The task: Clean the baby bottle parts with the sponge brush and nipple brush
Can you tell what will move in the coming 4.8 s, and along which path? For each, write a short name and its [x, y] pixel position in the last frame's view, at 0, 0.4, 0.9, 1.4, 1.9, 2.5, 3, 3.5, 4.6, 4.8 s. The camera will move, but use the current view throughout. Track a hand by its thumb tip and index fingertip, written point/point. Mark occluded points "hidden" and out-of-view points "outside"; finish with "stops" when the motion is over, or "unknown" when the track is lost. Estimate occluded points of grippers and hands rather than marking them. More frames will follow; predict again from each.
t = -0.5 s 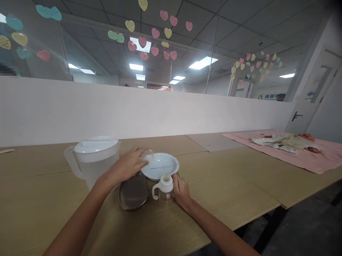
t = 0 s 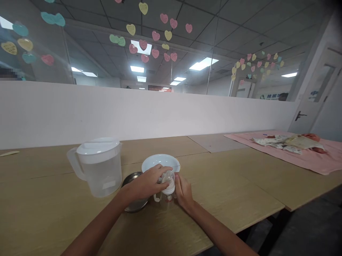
clear bottle cap: [168, 177] [168, 179] [169, 177] [169, 179] [169, 178] [170, 178] [171, 178] [173, 176] [167, 169] [167, 172]
left hand: [168, 183]/[174, 171] [172, 185]/[176, 174] [169, 187]/[172, 164] [169, 188]/[173, 175] [168, 190]/[169, 175] [173, 203]/[164, 178] [170, 202]/[165, 178] [171, 201]/[167, 177] [164, 201]/[163, 179] [165, 200]/[164, 178]
right hand: [177, 178]/[171, 180] [172, 188]/[172, 174] [170, 188]/[173, 173] [170, 190]/[173, 173] [171, 190]/[174, 172] [174, 188]/[175, 171] [172, 187]/[172, 174] [175, 183]/[173, 174] [170, 172]/[168, 164] [170, 172]/[165, 168]

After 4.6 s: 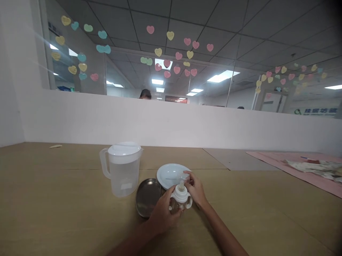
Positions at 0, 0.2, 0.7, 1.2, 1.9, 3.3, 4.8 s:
white screw collar: [181, 191] [181, 192] [181, 192] [181, 192] [180, 192] [182, 189] [191, 174]
clear silicone nipple: [182, 186] [182, 187] [182, 186] [182, 185] [181, 187] [182, 184] [196, 172]
left hand: [180, 212]/[180, 188] [181, 211]/[181, 187] [181, 210]/[181, 188] [182, 210]/[181, 188] [180, 212]/[179, 187] [182, 208]/[179, 196] [182, 208]/[178, 189]
right hand: [187, 182]/[184, 174] [187, 183]/[181, 178] [188, 177]/[184, 184] [176, 194]/[181, 190] [188, 188]/[182, 178] [191, 181]/[186, 176] [196, 176]/[195, 168]

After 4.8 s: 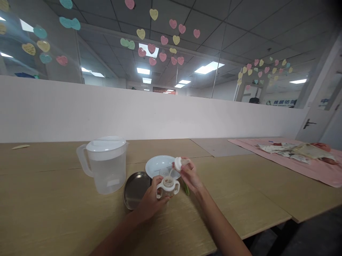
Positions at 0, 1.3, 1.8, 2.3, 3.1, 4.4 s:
right hand: [183, 166]/[182, 159] [175, 167]/[175, 161] [181, 163]/[179, 166] [179, 164]/[179, 171] [178, 165]/[178, 166] [180, 165]/[178, 164]

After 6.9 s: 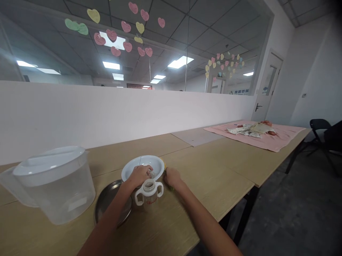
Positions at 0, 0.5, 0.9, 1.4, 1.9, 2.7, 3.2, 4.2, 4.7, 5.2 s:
weighted straw insert: hidden [143, 161] [138, 150] [135, 148] [134, 145] [140, 152] [146, 161] [148, 188] stops
yellow sponge brush with green handle: [165, 171] [164, 154] [154, 157] [152, 158] [140, 170] [158, 158] [166, 166] [167, 165] [162, 164] [170, 177]
left hand: [148, 177]/[154, 172] [144, 159]/[145, 156] [139, 149]/[139, 147] [140, 149]/[132, 141] [135, 146]/[132, 141] [141, 155]/[138, 142] [146, 164]/[150, 149] [145, 176]/[148, 176] [143, 178]/[146, 177] [141, 164]/[140, 164]
right hand: [165, 175]/[164, 175] [168, 163]/[165, 160] [160, 165]/[155, 161] [161, 165]/[157, 161] [159, 172]/[154, 168] [167, 164]/[165, 162] [171, 174]/[171, 171] [170, 174]/[169, 171] [164, 164]/[162, 162] [153, 169]/[148, 168]

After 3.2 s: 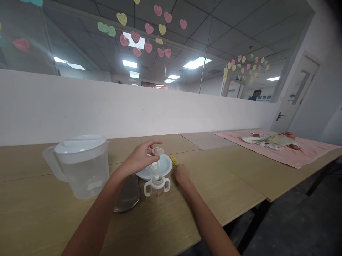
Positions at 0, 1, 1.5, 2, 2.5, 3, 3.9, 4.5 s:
white screw collar: hidden hidden hidden [156, 163] [157, 151] [149, 147] [148, 147] [151, 147]
clear silicone nipple: hidden hidden hidden [150, 158] [145, 151] hidden hidden [153, 143]
weighted straw insert: [158, 155] [157, 180] stops
left hand: [159, 158]/[163, 145] [154, 170]/[157, 170] [152, 171]/[155, 171] [152, 158]/[150, 158] [145, 151]/[144, 150] [147, 144]/[149, 147] [153, 150]/[151, 139] [157, 147]/[154, 148]
right hand: [177, 172]/[177, 169] [177, 172]/[176, 169] [173, 161]/[170, 159] [161, 165]/[157, 163] [158, 151]/[155, 152] [152, 145]/[149, 149] [153, 146]/[151, 144] [156, 140]/[154, 140]

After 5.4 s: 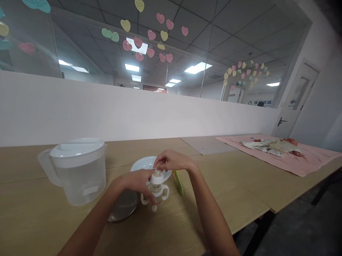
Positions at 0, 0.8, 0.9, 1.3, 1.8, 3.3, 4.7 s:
white screw collar: [157, 178] [155, 186] stops
clear silicone nipple: [158, 173] [156, 179] [156, 179] [156, 180] [156, 178] [157, 179] [154, 180]
left hand: [152, 200]/[159, 180] [152, 199]/[156, 189] [151, 199]/[156, 187] [151, 199]/[157, 187] [151, 199]/[155, 187] [150, 199]/[153, 188] [149, 200]/[148, 193]
right hand: [160, 168]/[155, 170] [161, 185]/[152, 175] [161, 185]/[153, 176] [161, 180]/[157, 166] [158, 175]/[155, 170] [158, 184]/[156, 171] [149, 190]/[156, 180]

